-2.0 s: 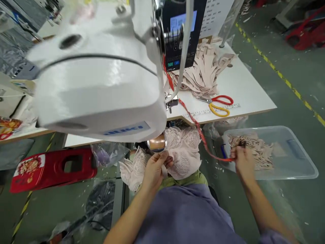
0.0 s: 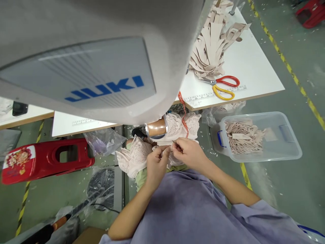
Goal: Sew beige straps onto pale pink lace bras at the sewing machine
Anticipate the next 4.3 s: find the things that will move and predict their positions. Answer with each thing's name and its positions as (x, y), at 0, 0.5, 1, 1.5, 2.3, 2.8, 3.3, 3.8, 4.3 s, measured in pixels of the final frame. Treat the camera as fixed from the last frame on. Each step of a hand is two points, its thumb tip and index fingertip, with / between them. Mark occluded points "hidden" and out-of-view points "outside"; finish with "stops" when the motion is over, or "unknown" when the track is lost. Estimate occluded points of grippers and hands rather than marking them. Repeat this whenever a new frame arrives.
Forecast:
black thread snips on a red cord: (176, 146) (208, 135) (180, 154) (171, 151) (175, 151) (186, 147) (173, 155) (173, 152) (188, 142)
pale pink lace bra with beige strap: (174, 155) (177, 153) (172, 155) (166, 154) (170, 158) (173, 157) (166, 154) (166, 154) (173, 156)
left hand: (170, 148)/(170, 147) (163, 146)/(161, 148) (163, 147)/(161, 147) (163, 150)/(163, 148) (168, 153)/(169, 152) (163, 150)/(161, 150) (162, 150)/(161, 149) (163, 151)/(164, 150) (161, 151)/(162, 152)
right hand: (174, 147)/(179, 152) (198, 138)/(203, 140) (178, 153)/(180, 159) (167, 153)/(167, 157) (170, 151)/(176, 156) (177, 149)/(180, 151) (166, 156)/(170, 159) (165, 153)/(168, 155) (181, 141)/(183, 147)

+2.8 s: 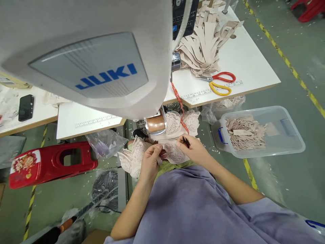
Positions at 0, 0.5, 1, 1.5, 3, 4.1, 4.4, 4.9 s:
black thread snips on a red cord: (186, 142) (173, 150) (173, 147) (187, 137) (174, 149) (175, 148) hidden hidden
pale pink lace bra with beige strap: (174, 152) (167, 150) (166, 149) (173, 151) (172, 159) (171, 158) (172, 158) (173, 160)
left hand: (163, 145)/(162, 146) (162, 145)/(162, 145) (163, 146)/(164, 146) (161, 147)/(163, 148) (162, 153)/(166, 152) (158, 152)/(162, 151) (159, 154)/(164, 153) (160, 156)/(164, 153)
right hand: (177, 144)/(180, 146) (166, 151)/(170, 154) (165, 148)/(168, 151) (180, 136)/(182, 142) (166, 152)/(166, 152) (178, 152)/(176, 156) (170, 149)/(177, 158) (170, 151)/(180, 162)

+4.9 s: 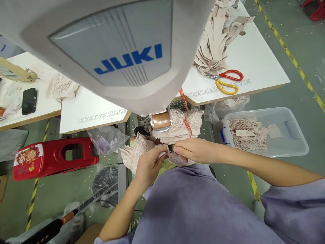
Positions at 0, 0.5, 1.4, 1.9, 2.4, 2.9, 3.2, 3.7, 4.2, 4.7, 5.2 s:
black thread snips on a red cord: hidden hidden (174, 156) (176, 159) (179, 161) (177, 163) (177, 164) (177, 164) (177, 163) (178, 166) (180, 163)
pale pink lace bra with beige strap: (177, 158) (176, 158) (173, 162) (174, 164) (176, 169) stops
left hand: (164, 153)/(168, 151) (162, 152)/(161, 142) (166, 147)/(161, 154) (171, 159)/(166, 168) (171, 168)/(164, 174) (170, 164)/(163, 172) (170, 163)/(164, 171) (172, 165)/(162, 172) (176, 166)/(174, 172) (173, 168)/(167, 176) (168, 169)/(161, 175)
right hand: (175, 149)/(185, 160) (173, 149)/(180, 158) (172, 153)/(177, 161) (172, 153)/(176, 164) (174, 158)/(180, 168) (173, 157)/(178, 170) (174, 157)/(179, 170) (174, 158)/(178, 170) (174, 158)/(179, 170) (174, 159)/(178, 173) (177, 157)/(182, 170)

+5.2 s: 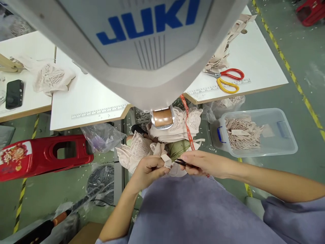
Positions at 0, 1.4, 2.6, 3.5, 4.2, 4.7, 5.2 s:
black thread snips on a red cord: (182, 163) (177, 167) (187, 159) (175, 141) (173, 137) hidden hidden
pale pink lace bra with beige strap: (176, 169) (171, 162) (179, 173) (173, 159) (176, 157) (172, 160) (172, 160)
left hand: (169, 169)/(162, 175) (175, 168)/(167, 176) (179, 181)/(170, 189) (170, 150)/(169, 157) (167, 152)/(167, 158) (162, 151)/(166, 155) (162, 151)/(166, 154)
right hand: (180, 156)/(183, 170) (172, 158)/(176, 172) (179, 153)/(183, 167) (169, 146)/(174, 152) (166, 141)/(173, 143) (177, 156)/(176, 160) (177, 154)/(176, 158)

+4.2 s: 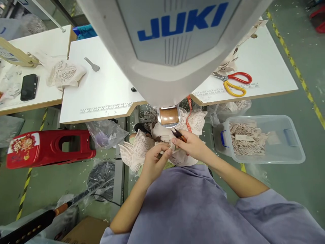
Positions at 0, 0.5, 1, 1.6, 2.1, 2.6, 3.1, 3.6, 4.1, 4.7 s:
black thread snips on a red cord: (178, 136) hidden hidden hidden hidden hidden (198, 145) (188, 143) (184, 147) (185, 146)
pale pink lace bra with beige strap: (180, 155) (176, 158) (176, 158) (176, 157) (178, 156) (179, 156) (179, 153) (176, 147) (174, 150) (173, 150)
left hand: (171, 150)/(171, 156) (167, 148)/(170, 152) (167, 148)/(170, 152) (169, 149)/(172, 152) (170, 151)/(173, 153) (172, 151)/(174, 154) (169, 149)/(172, 149) (172, 150)/(171, 153) (172, 151)/(172, 152) (167, 151)/(166, 151)
right hand: (171, 139)/(177, 142) (182, 154)/(180, 159) (181, 152)/(180, 157) (179, 151)/(179, 156) (179, 151)/(180, 155) (180, 149)/(181, 155) (182, 146)/(188, 148) (177, 147)/(182, 149) (173, 150)/(175, 152) (173, 148)/(178, 151)

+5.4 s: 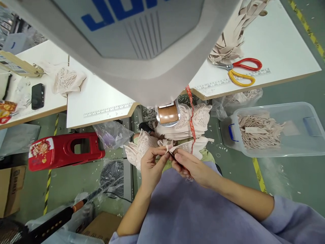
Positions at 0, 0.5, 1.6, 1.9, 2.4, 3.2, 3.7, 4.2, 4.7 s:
black thread snips on a red cord: (173, 156) (172, 154) (182, 160) (177, 151) (177, 153) (171, 156) (171, 155) stops
pale pink lace bra with beige strap: (183, 148) (186, 148) (184, 149) (170, 148) (169, 148) (183, 148) (185, 147) stops
left hand: (168, 154)/(165, 156) (168, 154)/(166, 154) (167, 155)/(166, 157) (168, 155)/(167, 157) (170, 152)/(171, 155) (163, 148)/(161, 149) (163, 149)/(162, 150) stops
right hand: (174, 154)/(171, 161) (174, 154)/(170, 160) (176, 164)/(176, 162) (169, 155)/(171, 155) (172, 154)/(172, 155) (171, 151)/(166, 161) stops

